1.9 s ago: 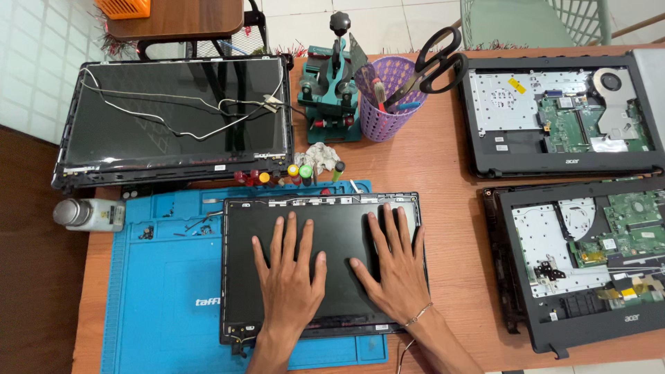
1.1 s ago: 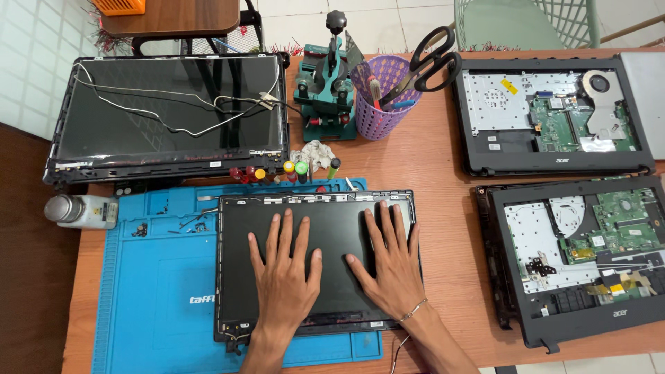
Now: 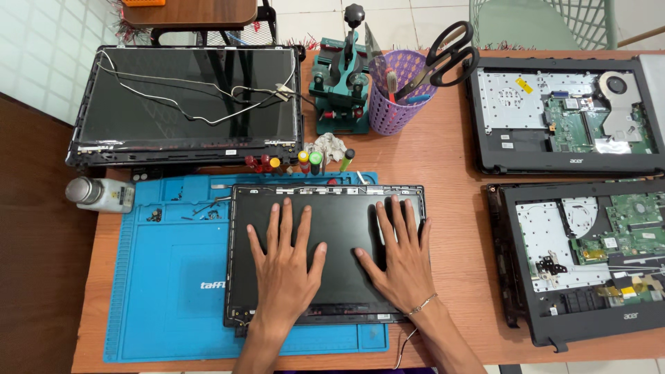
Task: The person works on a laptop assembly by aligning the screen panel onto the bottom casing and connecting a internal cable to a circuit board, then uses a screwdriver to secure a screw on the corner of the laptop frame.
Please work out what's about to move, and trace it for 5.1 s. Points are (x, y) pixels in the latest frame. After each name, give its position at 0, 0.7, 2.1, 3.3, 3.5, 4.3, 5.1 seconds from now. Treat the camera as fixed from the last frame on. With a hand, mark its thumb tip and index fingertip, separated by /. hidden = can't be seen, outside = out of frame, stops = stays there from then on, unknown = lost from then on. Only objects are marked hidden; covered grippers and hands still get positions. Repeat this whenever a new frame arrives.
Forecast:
thin white and black antenna cable: (403, 345) (403, 345) (419, 357) (403, 372) (404, 368) (408, 363) (409, 364)
left hand: (324, 247)/(307, 209) (233, 255)/(226, 233) (423, 331)/(411, 314) (415, 313)/(417, 303) (416, 313)/(420, 302) (409, 306)/(428, 300) (413, 306)/(430, 298)
right hand: (358, 252)/(381, 204) (438, 238)/(436, 213) (443, 307)/(436, 285) (440, 308)/(438, 296) (442, 309)/(441, 297) (448, 302)/(443, 289) (454, 303)/(442, 292)

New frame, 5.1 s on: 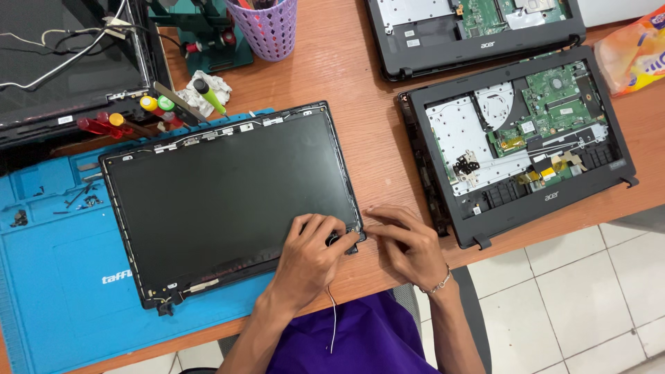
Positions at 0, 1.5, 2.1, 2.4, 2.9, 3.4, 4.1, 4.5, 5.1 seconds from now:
thin white and black antenna cable: (334, 306) (340, 306) (324, 307) (311, 308) (304, 313) (298, 319) (331, 247) (341, 241) (346, 243)
left hand: (338, 247)/(354, 235) (344, 242)/(346, 231) (346, 242)/(349, 229) (338, 240)/(346, 229) (337, 243)/(344, 231) (340, 246)/(346, 232) (326, 252)/(347, 235) (322, 264)/(344, 246) (327, 253)/(341, 239)
right hand: (382, 234)/(367, 226) (370, 249)/(359, 236) (375, 248)/(358, 234) (367, 250)/(358, 234) (386, 247)/(360, 232) (373, 250)/(359, 234) (379, 247)/(359, 232) (374, 246)/(358, 234) (373, 247)/(358, 232)

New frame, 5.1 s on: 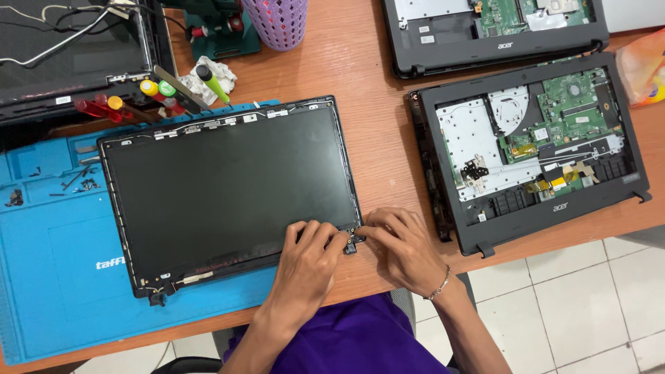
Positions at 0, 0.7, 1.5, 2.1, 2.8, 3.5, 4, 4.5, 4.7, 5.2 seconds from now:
thin white and black antenna cable: (349, 240) (346, 242) (346, 243) (342, 243) (343, 244) (247, 306) (242, 283) (242, 280) (241, 279) (250, 276)
left hand: (330, 249)/(345, 235) (340, 246)/(339, 240) (324, 260)/(335, 245) (327, 250)/(332, 237) (320, 257)/(334, 243) (324, 254)/(335, 238) (322, 255)/(336, 243) (320, 258)/(336, 243) (327, 256)/(333, 242) (332, 250)/(335, 251)
right hand: (376, 245)/(362, 229) (391, 248)/(365, 231) (373, 251)/(358, 236) (376, 259)/(353, 237) (381, 262)/(351, 239) (372, 255)/(356, 236) (374, 256)/(352, 239) (381, 262)/(350, 238) (372, 262)/(349, 239) (383, 253)/(354, 240)

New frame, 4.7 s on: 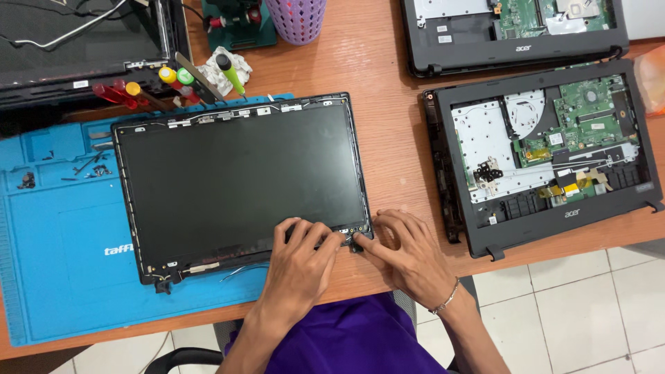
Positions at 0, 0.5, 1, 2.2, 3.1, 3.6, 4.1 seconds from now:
thin white and black antenna cable: (247, 269) (256, 266) (264, 271) (268, 298) (262, 295) (264, 295) (250, 272)
left hand: (334, 250)/(340, 236) (339, 244)/(341, 245) (351, 242)/(350, 239) (350, 253)/(347, 246) (341, 256)/(343, 247) (341, 255)/(346, 240) (331, 250)/(349, 239)
right hand: (378, 258)/(356, 234) (388, 250)/(361, 235) (396, 249)/(363, 235) (394, 250)/(364, 238) (388, 250)/(362, 238) (375, 252)/(358, 243) (383, 248)/(362, 239)

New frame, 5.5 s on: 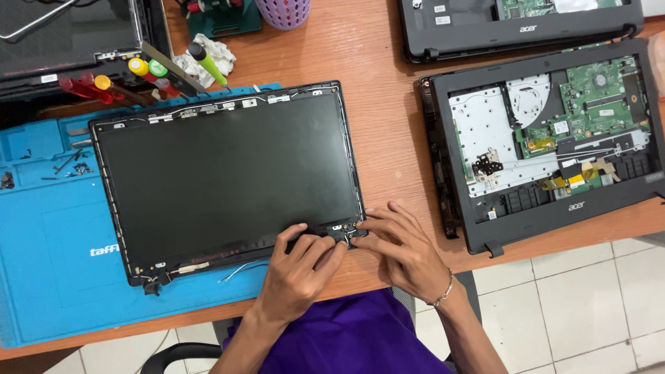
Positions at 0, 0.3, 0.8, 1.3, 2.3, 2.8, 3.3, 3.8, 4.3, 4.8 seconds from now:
thin white and black antenna cable: (245, 267) (249, 265) (248, 266) (258, 275) (323, 282) (343, 286) (330, 275) (368, 216) (396, 206) (397, 209)
left hand: (333, 258)/(341, 243) (329, 260)/(341, 243) (339, 255)/(341, 243) (348, 249)/(347, 240) (343, 265)/(343, 248) (329, 261)/(335, 243) (317, 258)/(342, 238) (309, 232)/(344, 236) (315, 234)/(342, 232) (310, 231)/(346, 237)
right hand: (380, 246)/(355, 238) (381, 248)/(352, 240) (369, 249)/(353, 240) (382, 247)/(364, 240) (352, 254)/(352, 241) (359, 246)/(359, 237) (360, 250)/(361, 238) (361, 241)/(364, 234) (358, 243)/(364, 240) (355, 244)/(356, 244)

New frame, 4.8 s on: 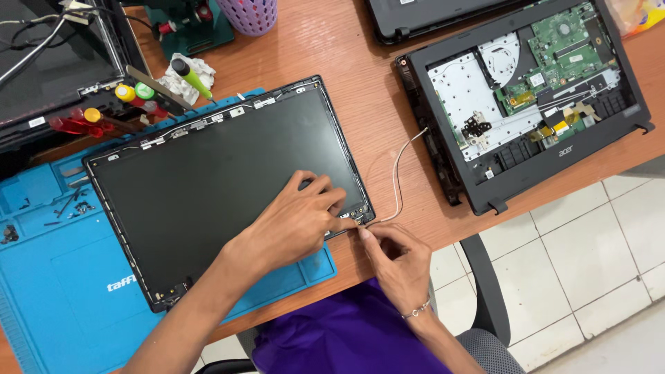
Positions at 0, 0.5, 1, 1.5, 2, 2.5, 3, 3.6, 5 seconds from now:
thin white and black antenna cable: (398, 191) (400, 216) (391, 228) (398, 222) (401, 236) (390, 254) (385, 279) (341, 273) (314, 277)
left hand: (318, 229)/(354, 227) (330, 233)/(343, 223) (315, 234)/(345, 218) (325, 237)/(344, 223) (314, 237)/(345, 223) (338, 241)/(348, 221) (326, 242)/(347, 225) (335, 247)/(346, 223) (340, 247)/(349, 222)
right hand: (364, 233)/(365, 234) (363, 242)/(367, 234) (361, 243)/(365, 238) (360, 241)/(365, 234) stops

